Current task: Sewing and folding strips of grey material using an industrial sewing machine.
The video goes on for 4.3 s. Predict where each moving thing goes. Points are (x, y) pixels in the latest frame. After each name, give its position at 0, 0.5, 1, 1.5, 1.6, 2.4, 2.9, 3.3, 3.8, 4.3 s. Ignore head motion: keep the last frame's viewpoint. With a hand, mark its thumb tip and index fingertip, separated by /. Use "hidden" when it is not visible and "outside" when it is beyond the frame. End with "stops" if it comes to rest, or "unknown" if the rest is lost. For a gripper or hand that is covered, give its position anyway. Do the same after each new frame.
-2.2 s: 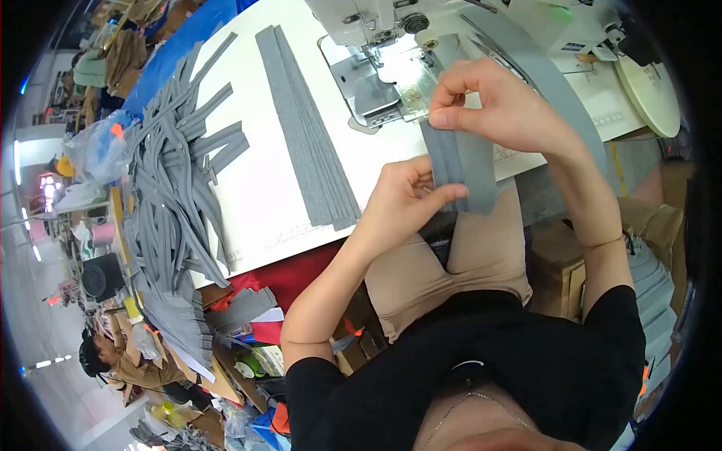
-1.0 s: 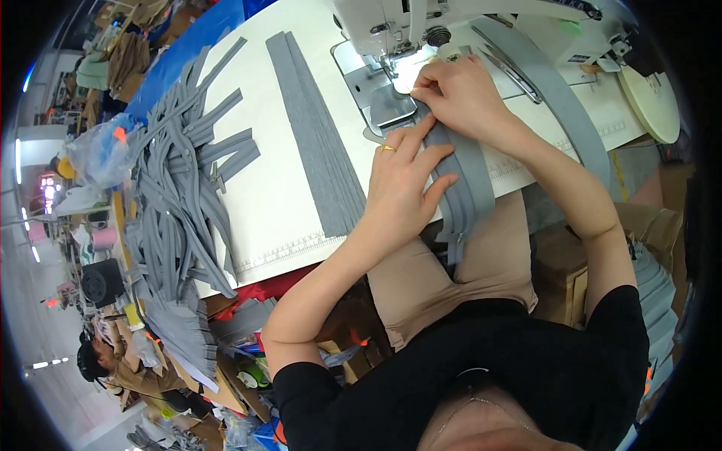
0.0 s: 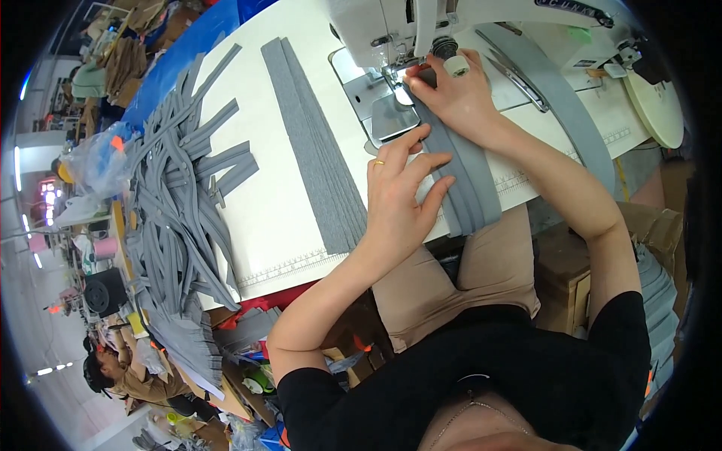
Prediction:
grey zipper with metal sliders: (460, 192) (449, 185) (454, 178) (440, 142) (437, 134) stops
wide light grey fabric strip: (483, 186) (478, 185) (483, 187) (454, 113) stops
narrow dark grey fabric strip: hidden hidden (320, 146) (376, 137) (398, 158) (429, 201) (434, 215) (430, 202) (431, 198) (432, 189)
left hand: (447, 184)/(445, 160) (379, 159)/(367, 138) (308, 151)/(296, 152) (380, 147)/(340, 123) (375, 141)/(353, 125) (408, 163)/(415, 163) (414, 165)/(416, 163) (398, 122)/(391, 116) (399, 138)/(403, 116) (404, 145)/(402, 121)
right hand: (412, 78)/(416, 71) (408, 84)/(411, 66) (438, 115)/(442, 72) (384, 189)/(387, 137) (398, 202)/(400, 154) (436, 183)/(440, 166) (424, 181)/(425, 180) (418, 157)/(428, 148) (421, 131)/(434, 120) (419, 121)/(435, 114)

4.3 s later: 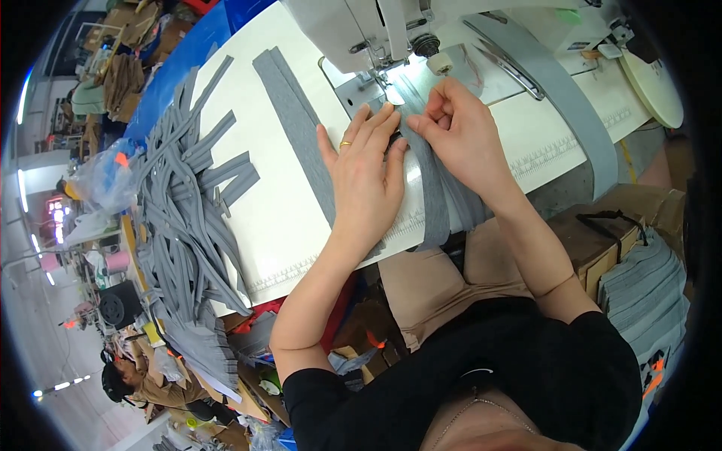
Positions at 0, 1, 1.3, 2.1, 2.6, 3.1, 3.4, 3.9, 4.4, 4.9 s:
grey zipper with metal sliders: (453, 203) (455, 196) (456, 196) (452, 180) (453, 204) (451, 199) (453, 210) (457, 223) (459, 228) (450, 204)
wide light grey fabric strip: (476, 207) (473, 212) (473, 216) (466, 162) (466, 162) (466, 162) (466, 162) (482, 218) (482, 214) (475, 194)
narrow dark grey fabric strip: (431, 186) (429, 181) (427, 182) (417, 178) (408, 203) (415, 193) (427, 212) (422, 236) (420, 237) (405, 225)
left hand: (400, 144)/(396, 120) (376, 91)/(370, 100) (372, 86)/(366, 91) (414, 168)/(419, 180) (399, 207)/(406, 209) (441, 237)/(431, 228) (466, 246)/(458, 250) (476, 271)/(461, 272) (470, 252)/(458, 253) (419, 265)/(419, 245)
right hand: (413, 119)/(429, 110) (406, 112)/(432, 108) (404, 108)/(429, 102) (469, 240)/(482, 226) (469, 264)/(485, 260) (465, 251)/(476, 244) (471, 271)/(486, 263) (488, 299)/(493, 286) (493, 299)/(486, 296) (493, 301)/(484, 297)

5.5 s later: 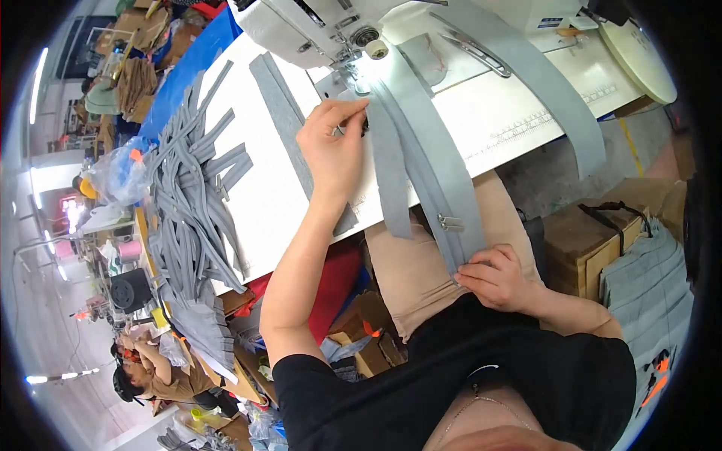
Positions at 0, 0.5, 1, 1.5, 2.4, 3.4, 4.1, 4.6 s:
grey zipper with metal sliders: (424, 180) (423, 179) (417, 159) (407, 139) (404, 130) (386, 99) (370, 80) (373, 77)
wide light grey fabric strip: (447, 167) (444, 162) (439, 153) (431, 132) (430, 127) (414, 98) (406, 83) (405, 96)
narrow dark grey fabric strip: (388, 163) (394, 162) (395, 165) (391, 151) (390, 141) (383, 121) (367, 94) (362, 87)
left hand: (358, 115)/(365, 101) (361, 116)/(365, 108) (362, 117)/(364, 110) (363, 118)/(366, 110) (365, 127)/(360, 115) (359, 118)/(366, 103) (370, 114)/(370, 102) (369, 111)/(361, 102)
right hand: (472, 283)/(461, 276) (471, 279)/(460, 274) (460, 249)/(449, 244) (436, 210)/(430, 197) (436, 193)/(430, 184) (414, 149)/(413, 146) (409, 133)/(392, 111) (401, 81)/(399, 73)

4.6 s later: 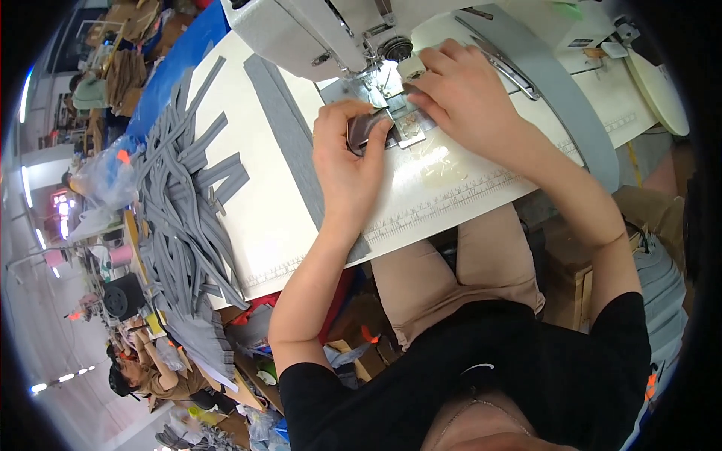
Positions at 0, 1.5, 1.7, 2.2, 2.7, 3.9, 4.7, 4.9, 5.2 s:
wide light grey fabric strip: (417, 104) (406, 91) (409, 92) hidden hidden hidden hidden hidden hidden
wide light grey fabric strip: (569, 104) (569, 104) (569, 104) (569, 104) (526, 52) (477, 183) (433, 278) (461, 277) (479, 241)
grey zipper with metal sliders: hidden hidden hidden hidden hidden (194, 243) (374, 261) (383, 256) (423, 268)
left hand: (384, 125)/(374, 114) (384, 124)/(373, 97) (379, 123)/(356, 103) (371, 116)/(355, 103) (357, 115)/(349, 103) (208, 194)/(201, 192) (317, 272)/(327, 260) (316, 262)/(322, 249) (423, 281)/(431, 269)
right hand: (421, 93)/(420, 83) (414, 67)/(399, 48) (431, 74)/(410, 54) (449, 71)/(433, 61) (548, 83)/(555, 82) (479, 158)/(484, 155) (453, 292)/(452, 286) (474, 285)/(474, 277) (487, 247)/(492, 239)

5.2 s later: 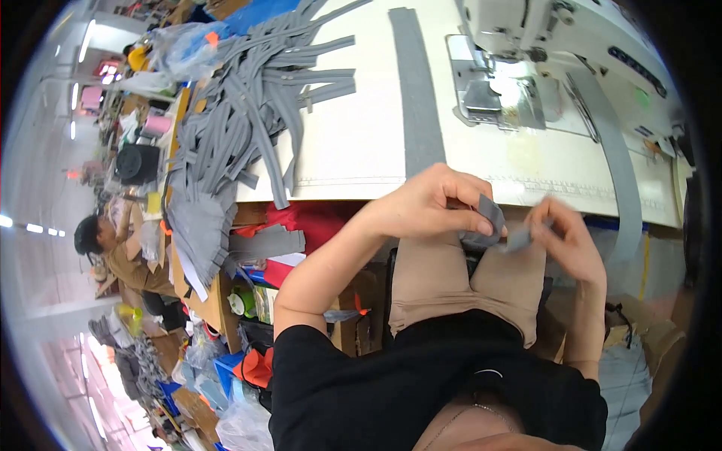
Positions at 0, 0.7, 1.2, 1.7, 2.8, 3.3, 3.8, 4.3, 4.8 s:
wide light grey fabric strip: (519, 238) (544, 155) (540, 181) (544, 176) (561, 188) (540, 176) (532, 179) stops
grey zipper with metal sliders: (490, 216) (523, 182) (517, 187) (517, 182) (538, 175) (517, 174) (512, 175) stops
left hand: (484, 230)/(497, 219) (515, 179)/(505, 179) (509, 164)/(509, 156) (510, 155)/(509, 148) (536, 157)/(537, 157) (523, 150)/(512, 129) (503, 160)/(508, 137) (501, 150)/(504, 133) (449, 107)/(435, 83)
right hand: (533, 235)/(537, 232) (532, 179)/(542, 174) (528, 177)/(537, 181) (530, 165)/(540, 169) (562, 145)/(568, 143) (528, 118)/(535, 122) (503, 98)/(510, 96) (497, 83)/(501, 79) (501, 79)/(511, 75)

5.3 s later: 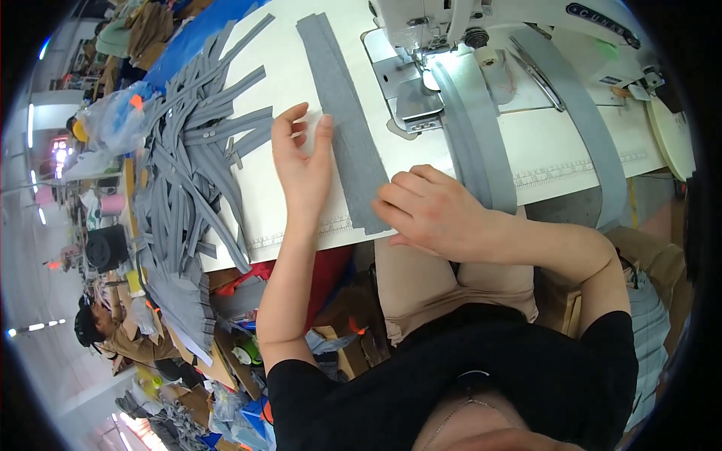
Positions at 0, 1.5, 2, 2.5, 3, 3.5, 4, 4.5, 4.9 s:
narrow dark grey fabric strip: (351, 126) (445, 172) (456, 191) (451, 184) (444, 188) (439, 184) (445, 187) (450, 183) (451, 176)
left hand: (332, 121)/(310, 111) (420, 118)/(427, 125) (438, 135)/(438, 134) (434, 127)/(435, 119) (409, 105)/(411, 91) (411, 123)/(411, 101) (420, 111)/(421, 90) (423, 119)/(429, 100) (422, 119)/(426, 100)
right hand: (401, 235)/(392, 212) (456, 172)/(467, 163) (457, 158)/(459, 147) (451, 161)/(456, 159) (434, 113)/(447, 120) (434, 137)/(449, 127) (438, 130)/(455, 124) (443, 114)/(452, 101) (443, 101)/(453, 94)

